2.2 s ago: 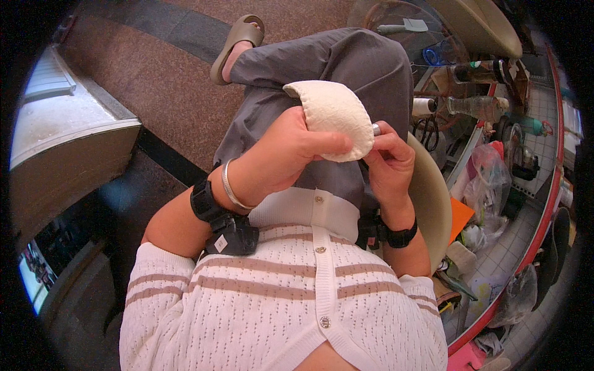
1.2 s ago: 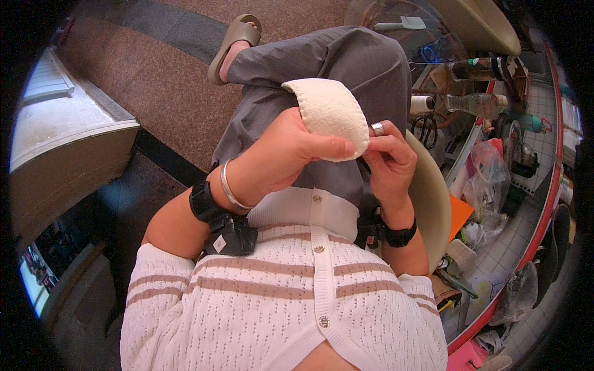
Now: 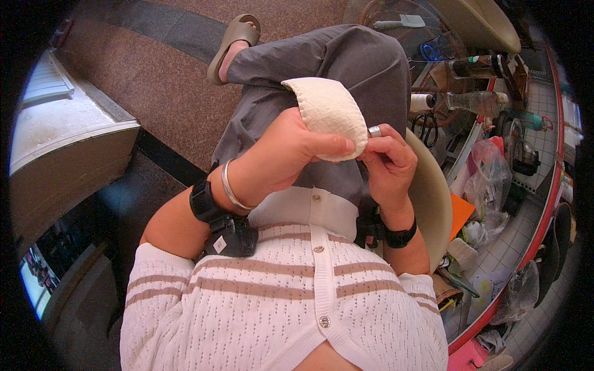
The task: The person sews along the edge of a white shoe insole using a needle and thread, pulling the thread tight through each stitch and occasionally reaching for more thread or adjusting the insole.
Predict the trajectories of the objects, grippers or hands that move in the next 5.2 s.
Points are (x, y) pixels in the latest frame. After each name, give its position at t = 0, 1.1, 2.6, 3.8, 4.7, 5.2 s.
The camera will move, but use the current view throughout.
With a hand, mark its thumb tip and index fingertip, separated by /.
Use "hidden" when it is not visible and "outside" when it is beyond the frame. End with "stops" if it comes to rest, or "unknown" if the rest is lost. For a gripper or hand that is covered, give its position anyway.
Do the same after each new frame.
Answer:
right hand: (355, 150)/(360, 147) (360, 151)/(362, 146) (357, 152)/(353, 149) (353, 148)/(353, 143) (371, 106)/(359, 121) (369, 111)/(355, 123)

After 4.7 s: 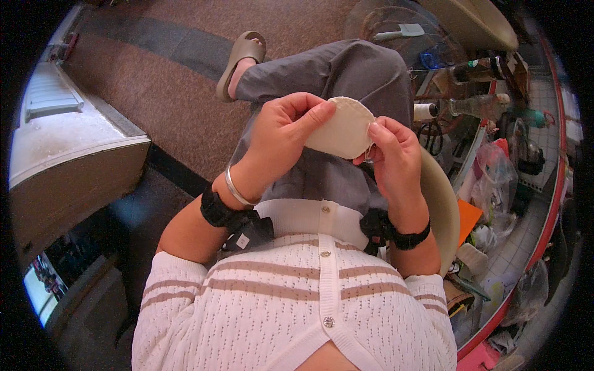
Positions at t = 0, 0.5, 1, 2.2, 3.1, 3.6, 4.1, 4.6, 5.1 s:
white insole with stitched edge: (338, 128) (335, 135) (312, 129) (149, 153) (162, 82) (170, 94) (175, 96) (170, 79) (186, 75)
sewing needle with white thread: (369, 148) (367, 154) hidden hidden (192, 97) (165, 58) hidden hidden outside
left hand: (331, 106)/(332, 114) (327, 113)/(331, 121) (273, 112)/(286, 139) (131, 138)/(146, 142) (176, 98)/(182, 84) (193, 112)/(189, 100) (203, 106)/(196, 96) (200, 92)/(191, 83) (212, 87)/(209, 79)
right hand: (375, 121)/(364, 136) (373, 125)/(360, 138) (343, 147)/(342, 137) unknown

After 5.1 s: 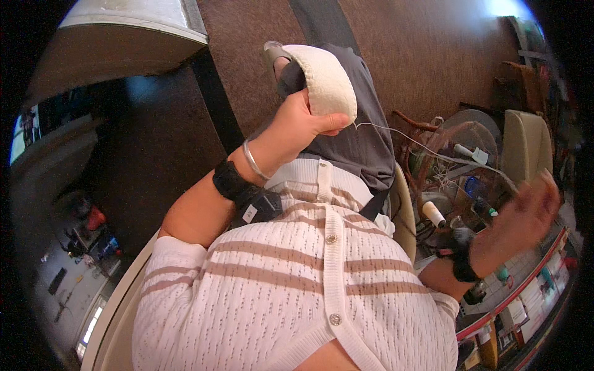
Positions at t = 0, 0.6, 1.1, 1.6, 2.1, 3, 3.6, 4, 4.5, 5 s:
white insole with stitched edge: (329, 82) (346, 76) (344, 88) (344, 91) (344, 90) (345, 90) (346, 91) (348, 93) (345, 95) (343, 94)
sewing needle with white thread: (520, 193) (381, 116) (355, 134) (351, 137) (351, 137) (350, 139) (354, 138) (361, 129) (362, 136) (412, 122)
left hand: (346, 122)/(343, 104) (353, 127)/(356, 94) (343, 135)/(345, 119) (339, 137)/(342, 121) (340, 138)/(342, 121) (341, 140)/(340, 123) (340, 130)/(340, 122) (340, 124)/(341, 121) (340, 131)/(345, 126) (340, 128)/(344, 120)
right hand: (536, 182)/(537, 179) (386, 130)/(385, 121) (363, 142)/(362, 136) (363, 149)/(360, 143) (363, 149)/(360, 142) (362, 152)/(358, 146) (360, 140)/(365, 140) (363, 131)/(357, 127) (368, 139)/(370, 136) (415, 129)/(416, 130)

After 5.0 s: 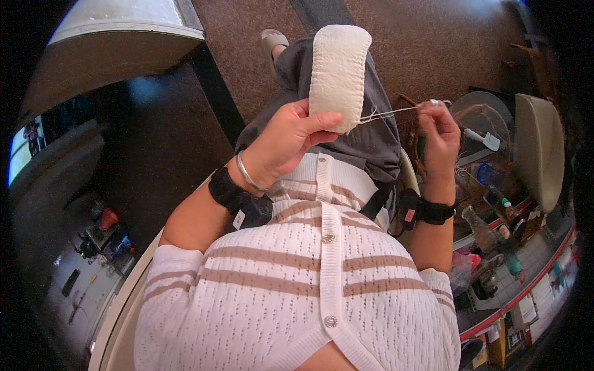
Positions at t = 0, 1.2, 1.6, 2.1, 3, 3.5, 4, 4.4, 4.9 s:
sewing needle with white thread: (418, 108) (487, 156) (370, 124) (363, 129) stops
left hand: (337, 115)/(343, 107) (342, 115)/(345, 108) (343, 116)/(347, 108) (344, 117)/(349, 109) (350, 124)/(354, 112) (352, 124)/(356, 112) (352, 122)/(358, 112) stops
right hand: (422, 115)/(422, 116) (504, 146)/(503, 143) (378, 131)/(377, 130) (365, 133)/(364, 131) (361, 133)/(361, 133) (363, 131)/(362, 131) (364, 133)/(362, 130) (361, 132)/(362, 128) (367, 129)/(372, 119)

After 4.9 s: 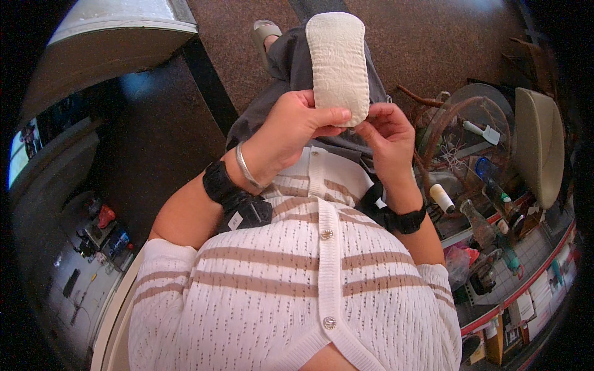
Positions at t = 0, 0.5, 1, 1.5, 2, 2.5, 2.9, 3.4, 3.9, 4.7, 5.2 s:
white insole with stitched edge: (339, 69) (339, 69) (332, 63) (341, 66) (342, 67) (342, 67) (344, 66) (348, 65) (380, 77) (380, 68) (375, 67)
sewing needle with white thread: (357, 124) (364, 124) (526, 189) (487, 159) (356, 121) (355, 121) (354, 122) (349, 112) (370, 104) (376, 90) (372, 91)
left hand: (347, 112)/(349, 105) (346, 113)/(347, 105) (341, 111)/(339, 101) (349, 120)/(349, 107) (347, 122)/(348, 106) (346, 122)/(346, 107) (348, 122)/(347, 106) (336, 111)/(338, 100) (351, 96)/(357, 86) (350, 75)/(360, 67) (346, 77)/(357, 70)
right hand: (362, 122)/(367, 112) (370, 120)/(378, 119) (545, 181)/(548, 178) (497, 147)/(499, 141) (372, 132)/(367, 123) (371, 133)/(366, 126) (373, 132)/(366, 126) (366, 128)/(381, 106) (457, 289)/(457, 295) outside outside

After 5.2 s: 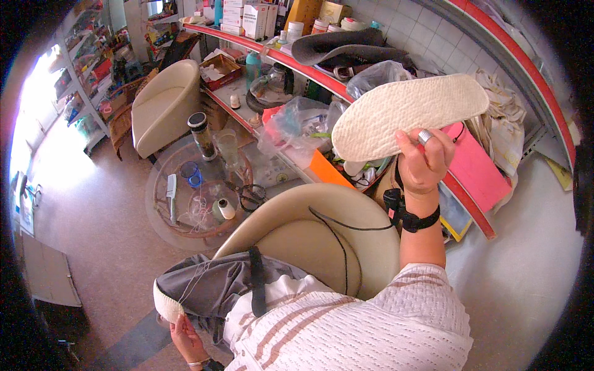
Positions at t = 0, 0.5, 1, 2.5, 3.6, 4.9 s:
white insole with stitched edge: (167, 304) (166, 302) (165, 301) (172, 332) stops
sewing needle with white thread: (181, 301) (180, 299) (178, 296) (184, 315) (185, 307) (170, 191)
cream quilted insole: (407, 113) (407, 115) (461, 103) hidden hidden hidden
left hand: (178, 318)/(175, 311) (178, 317)/(174, 310) (174, 312)/(171, 308) (189, 328)/(185, 322) (187, 326)/(183, 321) (191, 328)/(188, 323)
right hand: (404, 139)/(399, 133) (406, 135)/(401, 130) (475, 118)/(476, 111) (184, 313)/(183, 315) (184, 305)/(180, 303) (153, 183)/(155, 183)

